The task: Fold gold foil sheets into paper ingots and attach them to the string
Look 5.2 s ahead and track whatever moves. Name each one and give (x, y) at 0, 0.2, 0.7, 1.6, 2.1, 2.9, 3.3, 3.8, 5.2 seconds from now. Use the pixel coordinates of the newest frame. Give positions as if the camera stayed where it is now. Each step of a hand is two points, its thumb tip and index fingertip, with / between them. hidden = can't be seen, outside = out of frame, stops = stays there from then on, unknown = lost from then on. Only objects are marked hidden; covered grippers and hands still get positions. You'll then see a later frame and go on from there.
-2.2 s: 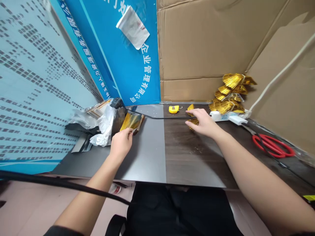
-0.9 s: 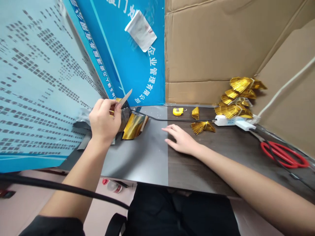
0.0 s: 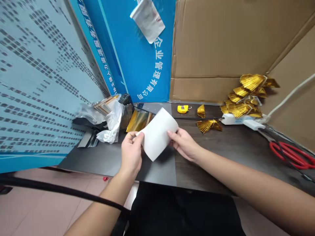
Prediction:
gold foil sheet with white back: (157, 134) (172, 147) (178, 152) (177, 149) (176, 148) (174, 146) (174, 146) (174, 146) (174, 151)
left hand: (144, 131)/(138, 135) (161, 152)/(156, 146) (166, 160)/(168, 160) (166, 148)/(167, 144) (168, 152)/(167, 149) (167, 152)/(168, 146) (167, 153)/(167, 145) (167, 154)/(167, 145) (170, 167)/(170, 157)
right hand: (170, 127)/(162, 129) (175, 135)/(178, 132) (180, 143)/(179, 138) (181, 150)/(181, 149) (180, 149)/(177, 148) (180, 147)/(176, 146) (180, 146)/(177, 147) (180, 147)/(178, 149) (177, 150)/(174, 151)

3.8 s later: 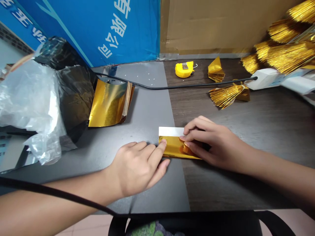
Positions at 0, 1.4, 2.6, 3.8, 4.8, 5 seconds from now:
gold foil sheet with white back: (177, 143) (179, 152) (180, 151) (178, 153) (176, 152) (174, 152)
left hand: (168, 160)/(165, 142) (178, 188)/(172, 163) (170, 176)/(177, 165) (168, 176)/(175, 167) (170, 184)/(172, 168) (169, 184)/(173, 168)
right hand: (188, 142)/(185, 146) (184, 152)/(178, 151) (181, 151)/(174, 149) (183, 149)/(175, 143) (190, 172)/(178, 147) (173, 164)/(173, 135)

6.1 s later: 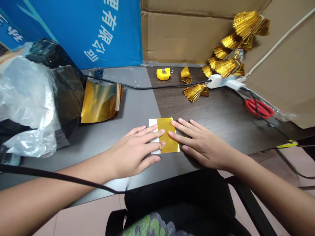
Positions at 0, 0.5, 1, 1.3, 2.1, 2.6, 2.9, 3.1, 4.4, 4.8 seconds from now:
gold foil sheet with white back: (164, 135) (167, 140) (168, 140) (166, 141) (170, 142) (171, 145) (172, 148) stops
left hand: (159, 159)/(163, 148) (160, 161)/(164, 151) (162, 150)/(156, 142) (158, 148)/(154, 136) (164, 156)/(163, 154) (155, 160)/(165, 157) (160, 164)/(167, 159) (160, 166)/(167, 160) (149, 178)/(162, 165) (140, 176)/(155, 159)
right hand: (183, 147)/(169, 134) (188, 170)/(172, 158) (177, 158)/(168, 154) (171, 151)/(166, 151) (179, 149)/(180, 145) (189, 149)/(182, 151) (193, 159)/(182, 153) (194, 164)/(183, 152) (177, 182)/(167, 157) (177, 182)/(168, 157)

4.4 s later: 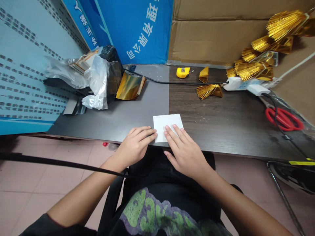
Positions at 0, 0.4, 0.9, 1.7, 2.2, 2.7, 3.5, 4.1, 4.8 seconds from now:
gold foil sheet with white back: (168, 128) (168, 128) (167, 128) (168, 128) (168, 128) (167, 127) (166, 130) (171, 123) (172, 120)
left hand: (147, 140)/(157, 136) (141, 137)/(154, 129) (144, 137)/(158, 130) (146, 138)/(158, 133) (146, 137)/(157, 133) (148, 138)/(157, 134) (159, 144)/(163, 143) (173, 126)/(174, 124) (171, 126)/(173, 123)
right hand: (166, 151)/(164, 133) (166, 151)/(164, 133) (167, 150)/(160, 135) (167, 151)/(160, 134) (178, 162)/(181, 128) (153, 157)/(162, 130) (176, 135)/(168, 134) (171, 122)/(173, 124) (172, 120)/(172, 118)

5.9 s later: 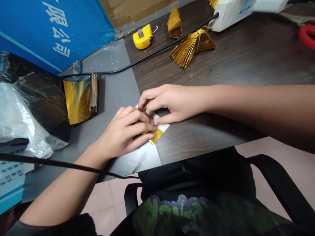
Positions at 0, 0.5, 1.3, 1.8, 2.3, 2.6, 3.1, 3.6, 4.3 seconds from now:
gold foil sheet with white back: (153, 127) (151, 125) (148, 123) (148, 123) (149, 123) (148, 123) (149, 122) (144, 122) (145, 121)
left hand: (153, 136)/(155, 130) (154, 136)/(155, 129) (155, 142)/(161, 137) (155, 142)/(162, 138) (155, 141)/(161, 136) (155, 141)/(161, 136) (156, 142)/(161, 137) (155, 144)/(157, 142) (155, 146)/(153, 144)
right hand: (154, 122)/(152, 122) (154, 123)/(152, 126) (155, 123)/(152, 127) (154, 124)/(153, 127) (155, 124)/(152, 127) (155, 124)/(153, 127) (153, 121)/(156, 126) (159, 142)/(165, 141) (163, 143)/(163, 139)

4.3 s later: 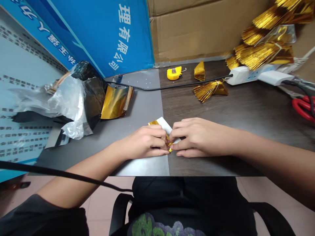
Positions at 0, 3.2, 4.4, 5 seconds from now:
gold foil sheet with white back: (164, 132) (166, 135) (171, 115) (173, 116)
left hand: (170, 154)/(167, 153) (150, 105)/(153, 101) (170, 110)/(163, 112) (172, 115)/(172, 115)
right hand: (177, 154)/(175, 152) (173, 164)/(173, 153) (175, 116)/(174, 106) (176, 112)/(174, 98)

